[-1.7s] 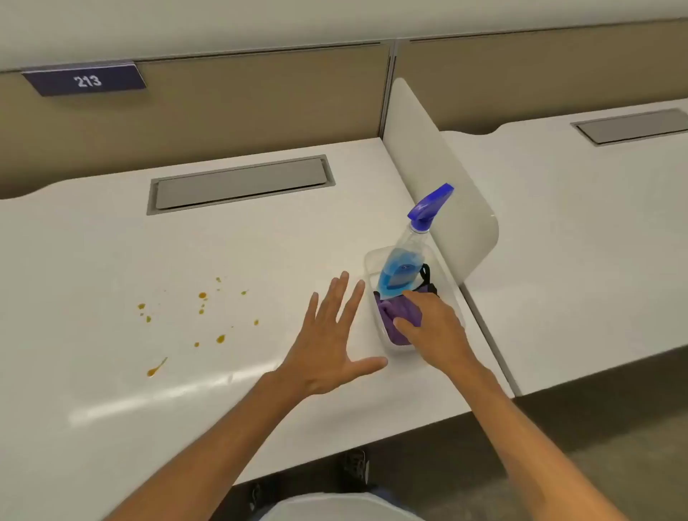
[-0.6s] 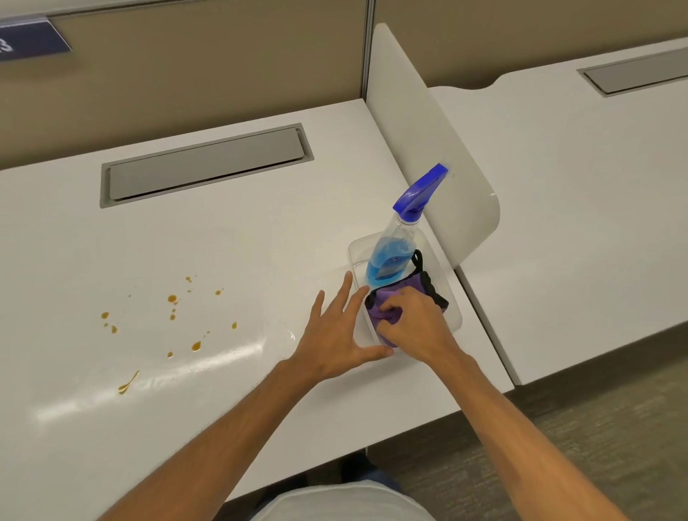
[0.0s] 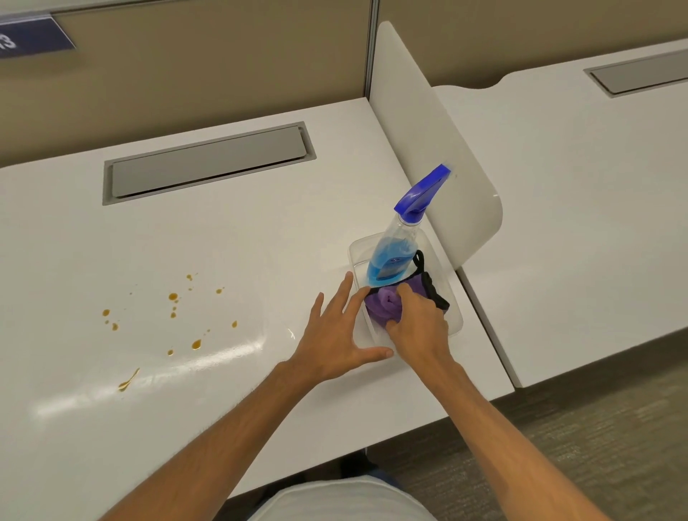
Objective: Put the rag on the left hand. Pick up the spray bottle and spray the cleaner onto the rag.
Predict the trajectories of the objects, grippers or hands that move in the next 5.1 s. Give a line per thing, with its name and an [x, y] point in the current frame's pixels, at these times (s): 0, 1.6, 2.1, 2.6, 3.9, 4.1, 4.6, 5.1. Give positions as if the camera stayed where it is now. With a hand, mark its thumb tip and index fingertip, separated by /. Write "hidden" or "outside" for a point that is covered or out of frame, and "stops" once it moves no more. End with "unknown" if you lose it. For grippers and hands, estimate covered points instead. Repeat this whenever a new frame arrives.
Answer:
purple rag with black trim: [400, 300] [223, 335] [234, 366] [219, 375] [201, 344] [196, 334] [197, 330] [187, 330]
spray bottle of blue cleaner: [400, 234] [400, 234] [400, 234] [400, 234] [376, 253] [352, 346] [338, 370] [327, 402]
right hand: [383, 316]/[396, 291] [217, 363]/[213, 364] [216, 488]/[198, 446] [392, 297]/[413, 286] [306, 197]/[324, 182] [259, 302]/[267, 302] [240, 323]/[258, 331] [229, 378]/[257, 386]

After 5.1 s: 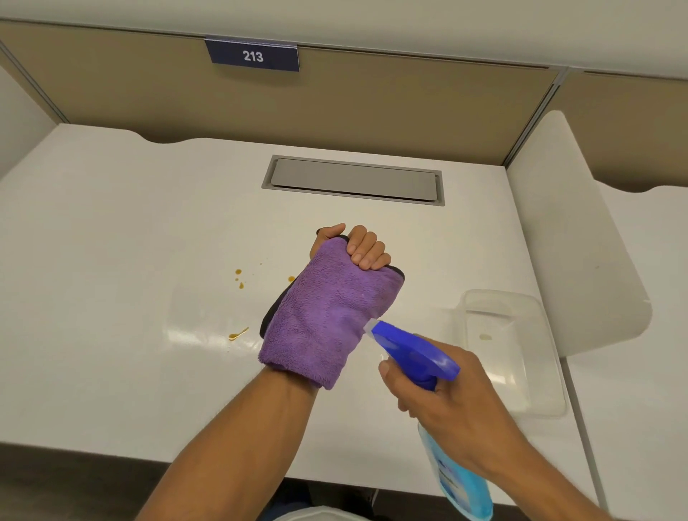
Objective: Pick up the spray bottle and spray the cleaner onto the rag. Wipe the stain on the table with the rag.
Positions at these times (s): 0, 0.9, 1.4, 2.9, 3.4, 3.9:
purple rag with black trim: [329, 312] [296, 331] [299, 331] [345, 276] [318, 312] [333, 298]
spray bottle of blue cleaner: [439, 424] [432, 318] [427, 317] [433, 330] stops
left hand: [350, 227]/[360, 250] [321, 245]/[327, 268] [324, 245]/[332, 268] [207, 276]/[206, 266] [191, 318]/[189, 288] [193, 324]/[192, 294]
right hand: [383, 364]/[402, 381] [434, 275]/[445, 272] [410, 289]/[440, 272] [347, 298]/[349, 273] [299, 330]/[323, 298] [311, 300]/[335, 277]

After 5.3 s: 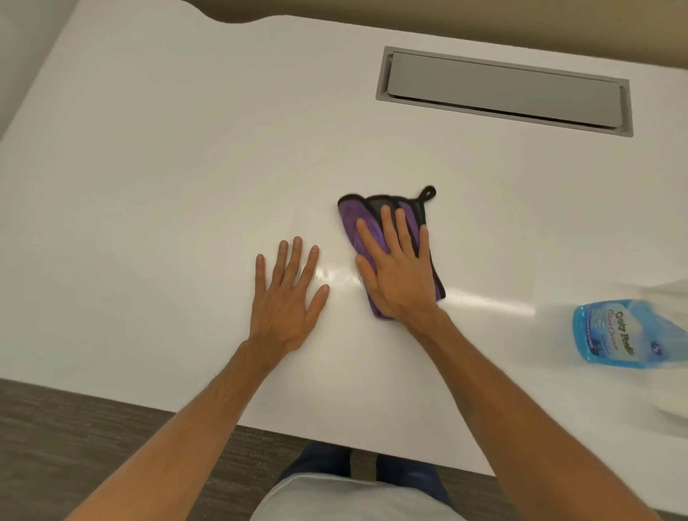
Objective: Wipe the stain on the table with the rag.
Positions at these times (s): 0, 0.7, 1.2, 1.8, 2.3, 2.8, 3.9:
purple rag with black trim: [389, 249] [441, 348] [370, 262] [476, 307] [373, 289] [457, 202] [384, 253]
right hand: [363, 257]/[370, 221] [413, 356]/[426, 318] [347, 269]/[350, 235] [451, 307]/[468, 276] [348, 297]/[351, 261] [430, 205]/[441, 177] [359, 263]/[361, 227]

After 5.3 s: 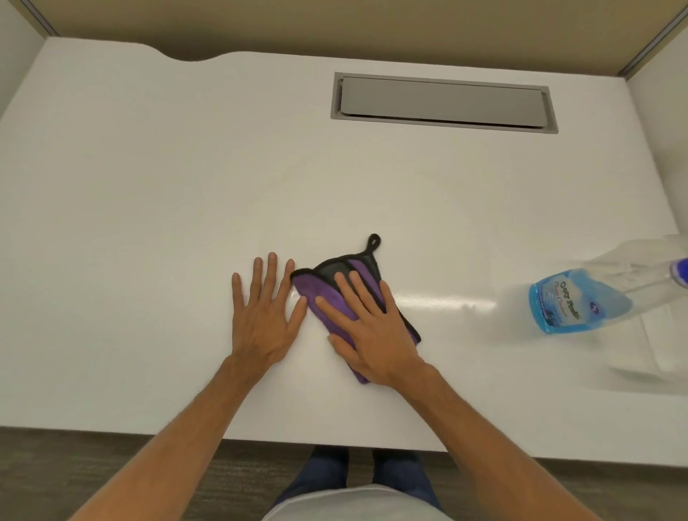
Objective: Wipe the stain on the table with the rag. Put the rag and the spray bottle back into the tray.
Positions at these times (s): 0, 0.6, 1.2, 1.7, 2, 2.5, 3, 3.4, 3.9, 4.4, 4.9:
purple rag with black trim: [353, 309] [373, 316] [385, 320] [432, 333] [523, 366] outside outside outside [686, 342] outside outside
spray bottle of blue cleaner: [613, 293] [613, 293] [613, 293] [613, 293] [613, 293] [613, 293] [613, 293] [613, 293] [613, 293] [613, 293] [606, 281]
left hand: [301, 299]/[286, 262] [349, 308]/[331, 263] [358, 300]/[338, 291] [406, 323]/[382, 299] [492, 372]/[466, 325] outside outside/[677, 301] [670, 337]/[654, 304] [648, 326]/[630, 287] outside [608, 351]/[560, 299]
right hand: [333, 333]/[325, 295] [397, 326]/[425, 289] [402, 337]/[432, 338] [468, 337]/[485, 319] [562, 374]/[574, 350] outside outside outside outside outside [603, 312]/[600, 252]

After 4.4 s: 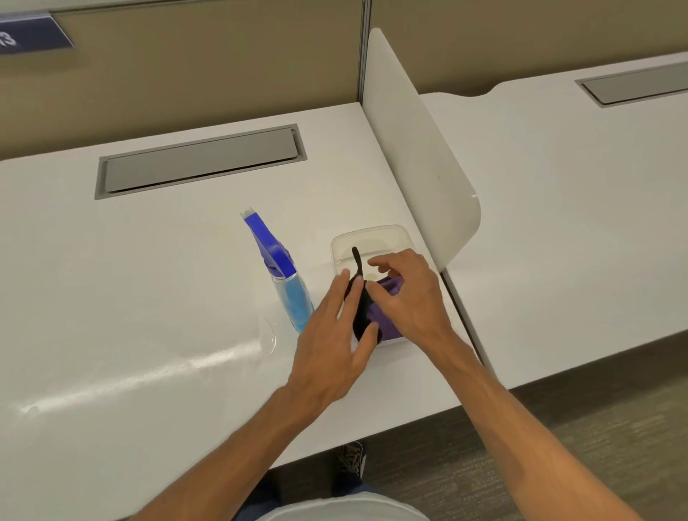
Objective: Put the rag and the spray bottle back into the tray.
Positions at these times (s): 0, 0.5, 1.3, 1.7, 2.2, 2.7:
spray bottle of blue cleaner: [286, 279] [289, 282] [389, 182] [396, 202] [383, 216] [386, 220]
left hand: [378, 320]/[358, 278] [289, 343]/[259, 309] [309, 328]/[275, 279] [330, 318]/[300, 270] [340, 311]/[311, 266] [340, 301]/[311, 255]
right hand: [369, 284]/[371, 262] [269, 312]/[277, 259] [345, 171]/[382, 164] [363, 187]/[400, 176] [348, 206]/[388, 195] [350, 218]/[399, 199]

